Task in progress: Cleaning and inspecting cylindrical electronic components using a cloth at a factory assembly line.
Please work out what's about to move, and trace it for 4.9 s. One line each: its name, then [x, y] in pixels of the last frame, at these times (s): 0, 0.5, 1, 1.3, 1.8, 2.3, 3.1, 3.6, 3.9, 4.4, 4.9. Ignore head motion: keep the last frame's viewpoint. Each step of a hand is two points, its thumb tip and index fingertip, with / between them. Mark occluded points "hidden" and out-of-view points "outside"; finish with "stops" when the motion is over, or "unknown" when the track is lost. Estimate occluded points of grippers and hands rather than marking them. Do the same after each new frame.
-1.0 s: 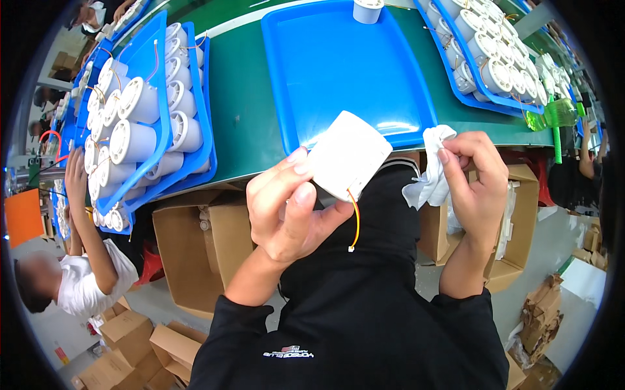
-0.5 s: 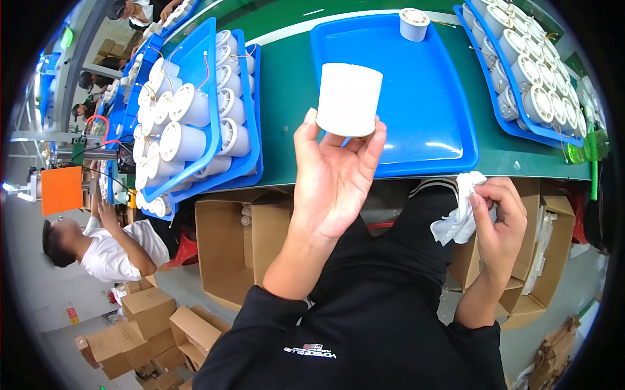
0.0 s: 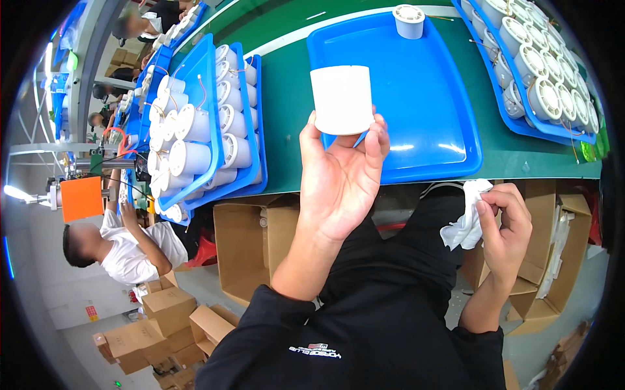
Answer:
white cylindrical component with wire: [342, 99] [327, 109] [380, 36] [380, 26] stops
white cylindrical component with wire: [193, 124] [193, 124] [193, 124] [193, 124] [196, 122] [198, 120] [415, 86] [481, 139] [465, 135] [448, 133] [444, 118]
white cleaning cloth: [467, 217] [468, 221] [464, 229] [464, 237] [468, 238] [430, 239] [436, 130] [501, 161] [481, 165] [468, 153] [473, 128]
left hand: [314, 113]/[370, 104] [313, 117]/[376, 104] [365, 48]/[352, 21] [377, 32]/[371, 4] [315, 6]/outside [200, 124]/[194, 99] [415, 147]/[368, 79] [466, 179]/[449, 134] [452, 180]/[427, 126] [436, 174]/[409, 122] [446, 161]/[415, 107]
right hand: [480, 203]/[485, 198] [480, 208]/[485, 203] [472, 220]/[477, 214] [470, 230]/[475, 223] [474, 226]/[479, 222] [440, 225]/[443, 218] [427, 142]/[446, 140] [492, 174]/[508, 174] [473, 180]/[503, 172] [459, 184]/[468, 169] [466, 155]/[477, 151]

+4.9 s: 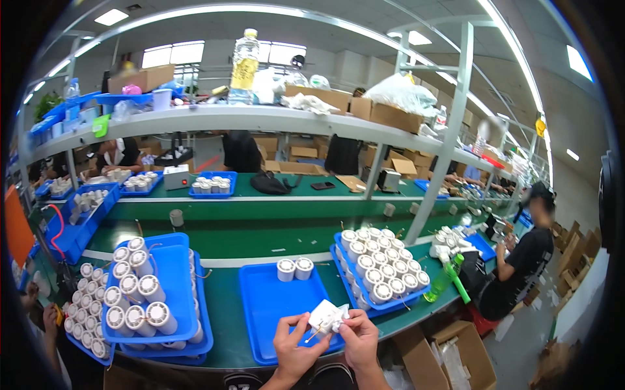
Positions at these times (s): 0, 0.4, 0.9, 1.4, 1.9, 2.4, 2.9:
white cylindrical component with wire: [324, 317] [320, 316] [316, 321] [311, 329] [317, 346] [317, 358] [333, 381]
white cleaning cloth: [339, 318] [336, 310] [330, 308] [325, 329] [316, 323] [332, 334] [318, 371]
left hand: [328, 337]/[310, 314] [320, 335]/[304, 313] [315, 338]/[304, 315] [306, 342]/[304, 323] [295, 346]/[314, 343] [307, 373]/[304, 344] outside/[316, 355]
right hand: [337, 331]/[342, 327] [333, 330]/[338, 327] [340, 328]/[345, 322] [320, 353]/[324, 347] [336, 346]/[339, 341] [347, 354]/[350, 343] [331, 372]/[325, 367]

